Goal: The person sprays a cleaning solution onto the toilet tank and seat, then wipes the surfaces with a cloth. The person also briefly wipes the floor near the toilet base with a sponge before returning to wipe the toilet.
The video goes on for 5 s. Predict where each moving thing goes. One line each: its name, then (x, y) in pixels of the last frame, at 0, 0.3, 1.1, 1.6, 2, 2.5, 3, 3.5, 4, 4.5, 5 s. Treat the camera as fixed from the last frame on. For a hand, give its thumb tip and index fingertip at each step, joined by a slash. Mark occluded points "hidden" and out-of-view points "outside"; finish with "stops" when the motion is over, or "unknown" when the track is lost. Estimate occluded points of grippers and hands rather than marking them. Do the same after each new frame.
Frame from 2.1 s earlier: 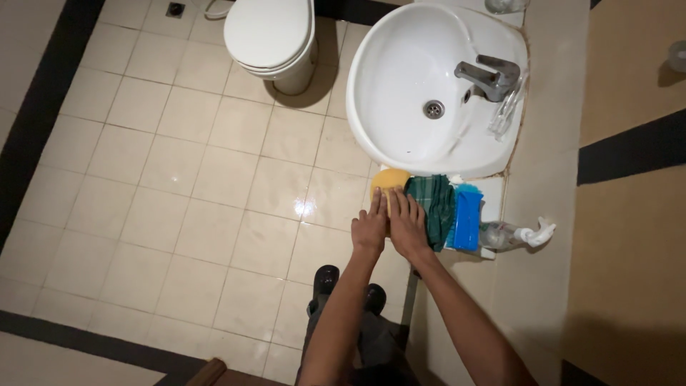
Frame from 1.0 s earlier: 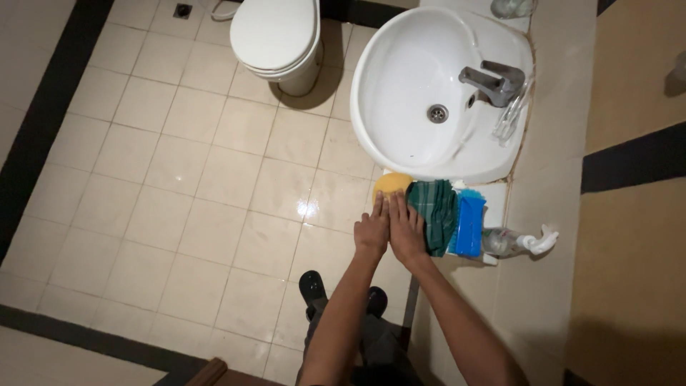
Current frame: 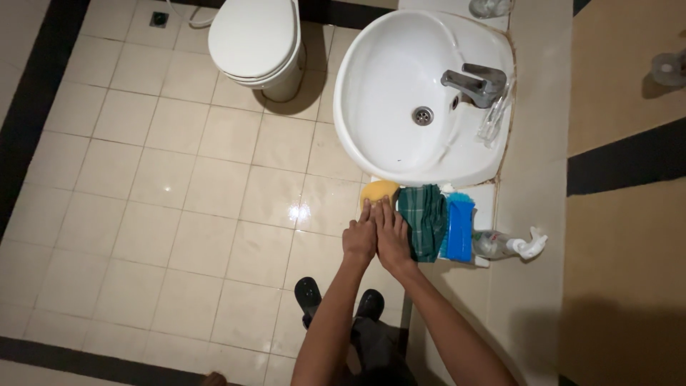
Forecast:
green plaid cloth: (423, 221) (423, 221) (423, 221) (423, 221) (423, 221) (423, 221) (423, 221) (423, 221) (423, 209) (319, 184) (158, 163)
left hand: (370, 231)/(373, 205) (370, 232)/(373, 207) (393, 244)/(397, 218) (405, 256)/(406, 227) (391, 258)/(403, 229) (397, 270)/(396, 234) (392, 272)/(395, 233) (397, 275)/(397, 235) (394, 248)/(389, 206) (295, 202)/(291, 158) (149, 192)/(107, 154)
right hand: (381, 233)/(378, 202) (377, 232)/(377, 201) (413, 254)/(434, 229) (413, 256)/(436, 232) (417, 249)/(433, 230) (423, 248)/(435, 229) (417, 249)/(433, 227) (424, 246)/(432, 224) (433, 240)/(433, 216) (334, 229)/(324, 220) (166, 203)/(105, 158)

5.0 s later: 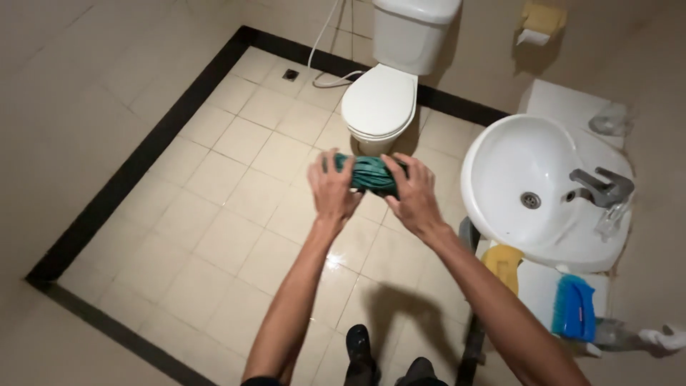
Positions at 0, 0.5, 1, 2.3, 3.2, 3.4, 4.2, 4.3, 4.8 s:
green plaid cloth: (370, 174) (301, 135) (332, 72) (355, 0) (380, 2) (384, 1) (383, 21) (384, 27) (380, 30)
left hand: (359, 191)/(353, 158) (294, 151)/(281, 123) (316, 93)/(312, 57) (338, 5)/outside (367, 5)/outside (370, 8)/outside (372, 30)/(375, 16) (370, 35)/(376, 22) (367, 33)/(375, 24)
right hand: (387, 199)/(385, 157) (333, 148)/(317, 122) (367, 80)/(349, 55) (370, 6)/outside (390, 1)/outside outside (385, 30)/(391, 16) (390, 35)/(392, 23) (385, 35)/(389, 23)

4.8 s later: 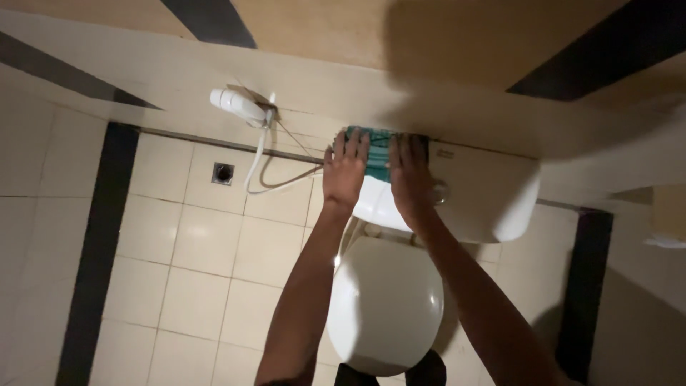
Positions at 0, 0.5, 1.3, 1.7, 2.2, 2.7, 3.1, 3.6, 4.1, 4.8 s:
green plaid cloth: (382, 153) (380, 188) (349, 140) (347, 131) (401, 148) (461, 182) (479, 198) (491, 205) (489, 202) (480, 191)
left hand: (356, 161)/(363, 133) (350, 207)/(361, 170) (324, 153)/(326, 123) (329, 158)/(323, 122) (377, 161)/(380, 142) (444, 205)/(442, 168) (454, 218)/(463, 183) (463, 222)/(471, 193) (469, 230)/(472, 187) (469, 224)/(462, 189)
right hand: (395, 163)/(396, 137) (386, 205)/(394, 177) (364, 150)/(362, 120) (362, 136)/(358, 115) (420, 154)/(418, 135) (479, 190)/(481, 168) (497, 221)/(496, 191) (493, 231)/(509, 198) (493, 220)/(506, 189) (492, 215)/(487, 179)

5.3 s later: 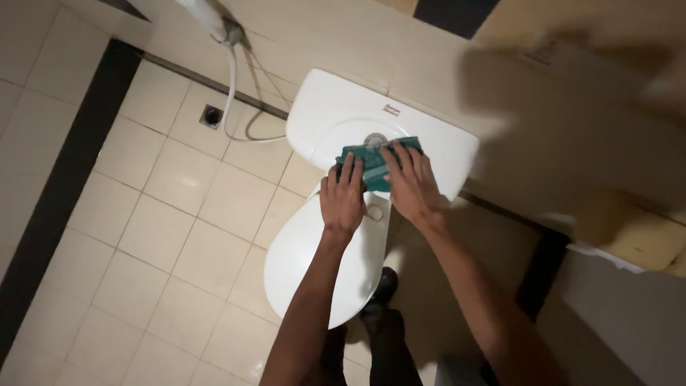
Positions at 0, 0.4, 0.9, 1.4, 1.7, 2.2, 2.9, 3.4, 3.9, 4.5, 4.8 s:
green plaid cloth: (377, 163) (351, 143) (327, 117) (353, 136) (365, 150) (385, 174) (409, 184) (403, 189) (386, 200) (331, 197) (302, 193)
left hand: (361, 186)/(359, 160) (336, 166)/(332, 135) (322, 140)/(308, 111) (340, 168)/(337, 135) (347, 180)/(348, 146) (358, 201)/(371, 172) (395, 200)/(400, 167) (385, 214)/(390, 176) (359, 217)/(372, 191) (304, 212)/(315, 191) (278, 213)/(287, 187)
right hand: (391, 180)/(386, 150) (371, 146)/(356, 123) (341, 117)/(330, 90) (364, 147)/(359, 119) (375, 168)/(373, 139) (401, 196)/(397, 170) (428, 204)/(428, 171) (409, 210)/(418, 179) (396, 222)/(399, 192) (350, 222)/(341, 190) (327, 207)/(314, 182)

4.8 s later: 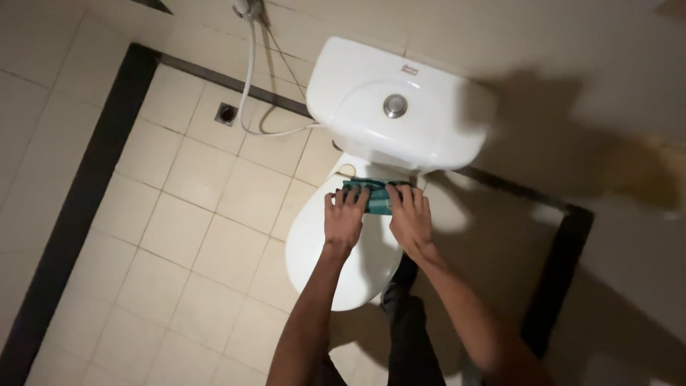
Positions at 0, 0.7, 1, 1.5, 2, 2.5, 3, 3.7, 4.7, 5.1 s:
green plaid cloth: (377, 196) (338, 210) (351, 203) (353, 196) (355, 202) (374, 182) (341, 162) (345, 190) (352, 162) (329, 169)
left hand: (353, 215)/(364, 190) (312, 223)/(328, 203) (337, 215)/(342, 197) (343, 202)/(342, 185) (347, 209)/(349, 190) (365, 183)/(370, 167) (332, 168)/(333, 149) (340, 195)/(340, 178) (344, 163)/(342, 147) (322, 176)/(317, 162)
right hand: (401, 211)/(390, 186) (354, 224)/(347, 202) (366, 214)/(361, 195) (367, 205)/(360, 193) (361, 213)/(363, 199) (378, 194)/(385, 177) (345, 171)/(344, 155) (351, 207)/(350, 189) (358, 174)/(353, 159) (337, 178)/(329, 164)

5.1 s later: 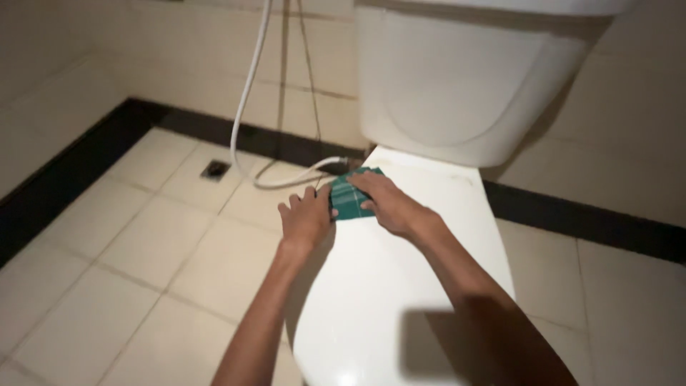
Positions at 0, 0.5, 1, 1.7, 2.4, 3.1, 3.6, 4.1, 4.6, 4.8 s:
green plaid cloth: (348, 196) (354, 218) (408, 210) (445, 238) (361, 223) (396, 236) (444, 260) (406, 252) (353, 243) (346, 249)
left hand: (335, 212)/(327, 190) (336, 238)/(333, 219) (385, 223)/(387, 209) (417, 234)/(432, 217) (335, 225)/(342, 207) (379, 252)/(377, 233) (415, 256)/(422, 243) (368, 242)/(386, 230) (320, 249)/(330, 230) (319, 266)/(326, 245)
right hand: (364, 207)/(350, 180) (377, 236)/(360, 205) (427, 228)/(416, 197) (451, 274)/(462, 232) (384, 249)/(376, 214) (433, 260)/(414, 228) (474, 295)/(455, 252) (433, 280)/(416, 245) (390, 257)/(368, 229) (391, 256)/(364, 233)

